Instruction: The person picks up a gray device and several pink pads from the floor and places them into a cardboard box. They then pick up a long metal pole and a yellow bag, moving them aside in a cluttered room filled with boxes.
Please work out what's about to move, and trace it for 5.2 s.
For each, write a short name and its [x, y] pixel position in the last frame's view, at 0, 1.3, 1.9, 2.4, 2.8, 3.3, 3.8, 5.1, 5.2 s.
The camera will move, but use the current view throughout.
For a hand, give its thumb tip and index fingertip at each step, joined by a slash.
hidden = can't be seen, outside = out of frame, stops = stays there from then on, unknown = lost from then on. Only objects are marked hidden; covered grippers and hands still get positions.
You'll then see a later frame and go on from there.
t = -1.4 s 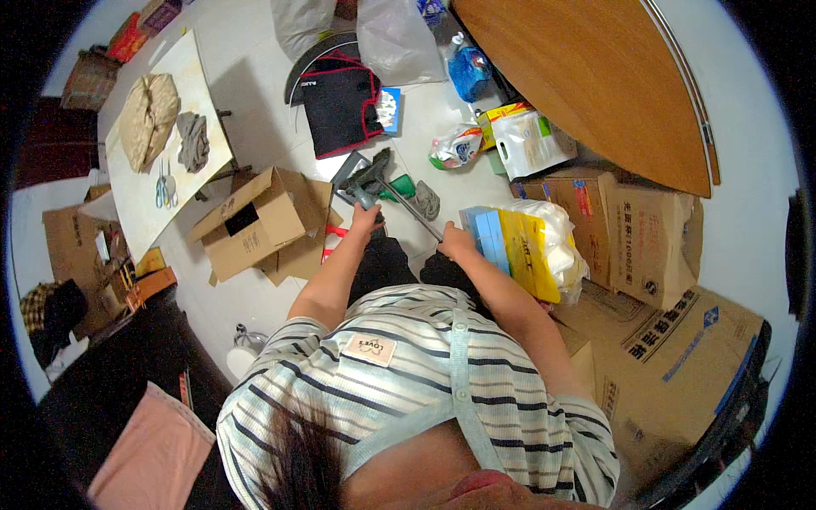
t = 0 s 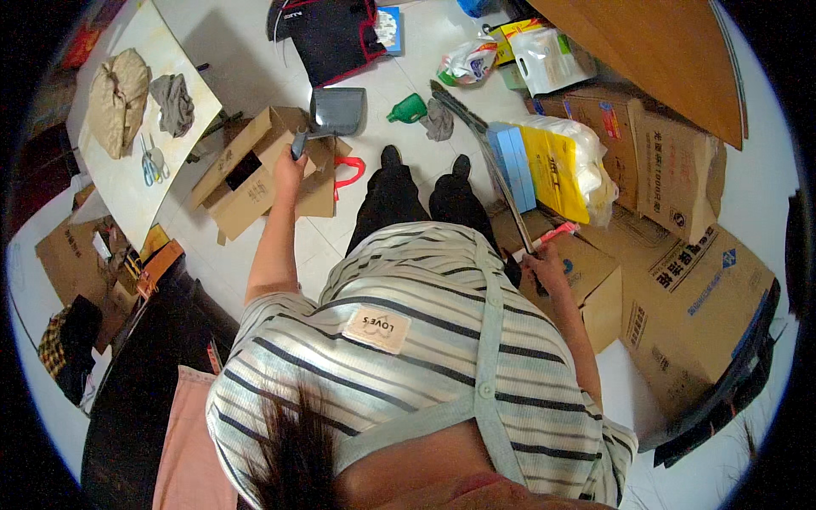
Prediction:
broom with metal pole and dark green grip: [491, 156] [453, 93] [523, 128] [553, 129] [503, 100] [390, 49] [405, 54] [422, 56] [422, 56]
gray long-handled dustpan: [335, 112] [358, 111] stops
left hand: [308, 153]/[297, 152] [352, 173]/[337, 162] [354, 176]/[339, 164] [398, 162]/[394, 135] [497, 140]/[504, 120] [375, 36]/[378, 39] [362, 41]/[367, 53] [386, 34]/[381, 48] [385, 34]/[381, 46]
right hand: [526, 257]/[540, 252] [546, 95]/[541, 94] [610, 172]/[606, 173] [612, 158]/[606, 158] [537, 157]/[544, 142] [494, 139]/[496, 136] [454, 64]/[477, 67] [452, 61]/[465, 61] [453, 64]/[467, 62]

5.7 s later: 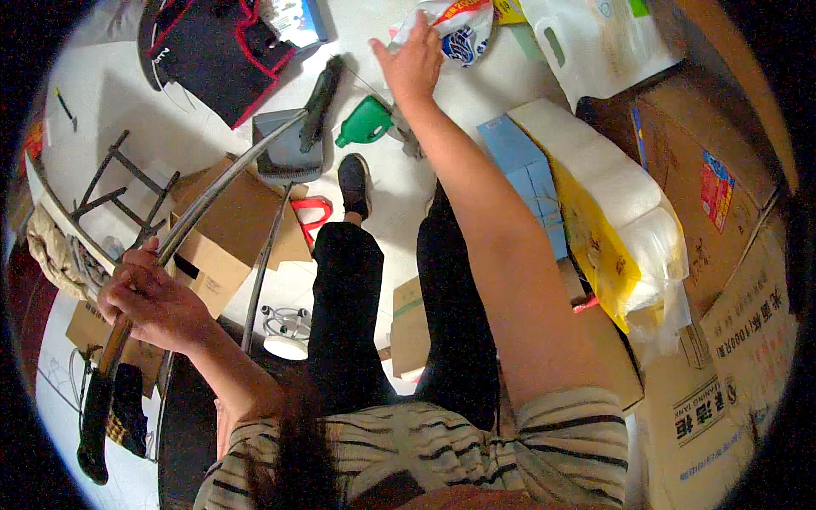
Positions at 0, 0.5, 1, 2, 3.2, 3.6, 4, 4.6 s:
broom with metal pole and dark green grip: [245, 159] [230, 166] [227, 171] [222, 177] [216, 184] [245, 154] [246, 148] [254, 148]
white printed plastic detergent bag: [449, 28] [454, 32] [444, 33] [515, 83] stops
green plastic bottle: [365, 122] [365, 122] [365, 122] [365, 122] [365, 122] [365, 122] [373, 119] [483, 180]
left hand: [107, 289]/[127, 281] [110, 302]/[126, 285] [110, 292]/[132, 280] [100, 292]/[116, 277] [109, 261]/[119, 259] [91, 312]/[108, 317] [80, 312]/[96, 319] [82, 295]/[101, 301]
right hand: [383, 39]/[429, 19] [463, 49]/[472, 36] [440, 51]/[451, 53] [436, 158]/[447, 132] [426, 178]/[434, 165] [378, 138]/[385, 133] [377, 137]/[385, 131] [490, 193]/[494, 186]

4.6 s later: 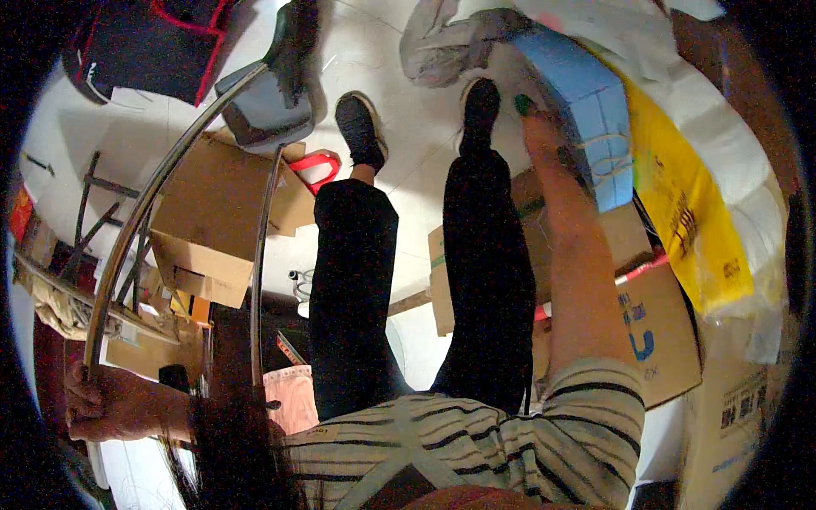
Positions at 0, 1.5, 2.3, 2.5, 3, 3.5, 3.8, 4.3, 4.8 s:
broom with metal pole and dark green grip: [191, 135] [195, 138] [159, 182] [123, 218] [144, 293] [354, 395] [370, 382] [401, 421] [378, 470]
gray long-handled dustpan: [268, 108] [268, 108] [268, 108] [268, 108] [268, 108] [262, 112] [275, 96] [293, 132] [339, 214]
gray rag: [453, 45] outside [443, 24] [428, 57] [394, 50] stops
left hand: [72, 431]/[89, 421] [64, 417]/[88, 424] [71, 426]/[88, 420] [57, 393]/[70, 372] [112, 291]/[121, 273] [280, 385]/[227, 380] [313, 347]/[281, 296] [314, 413]/[312, 394] [312, 442]/[335, 437]
right hand: [532, 120]/[537, 112] outside [448, 46]/[456, 20] [448, 94]/[454, 56] outside/[362, 458] [471, 446]/[469, 415] [497, 458]/[518, 425] [547, 455]/[556, 444] [510, 509]/[496, 495]

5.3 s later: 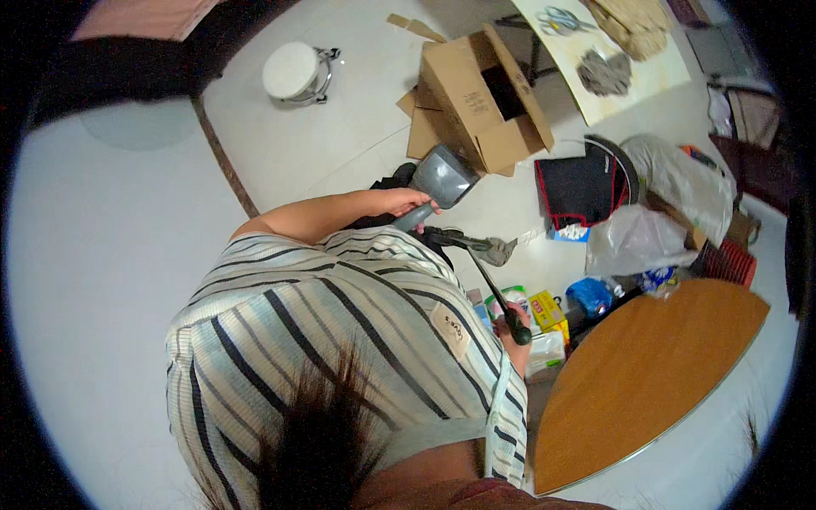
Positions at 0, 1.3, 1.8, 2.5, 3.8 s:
broom with metal pole and dark green grip: [485, 274] [414, 157] [352, 112] outside hidden
gray long-handled dustpan: [442, 177] [408, 115] [397, 91] [357, 57] outside
left hand: [426, 203]/[438, 214] [416, 136]/[424, 111] [405, 130]/[402, 114] outside unknown
right hand: [499, 324]/[508, 307] [407, 178]/[426, 144] [352, 146]/[362, 108] [469, 162]/[472, 161] [313, 62]/[315, 68]

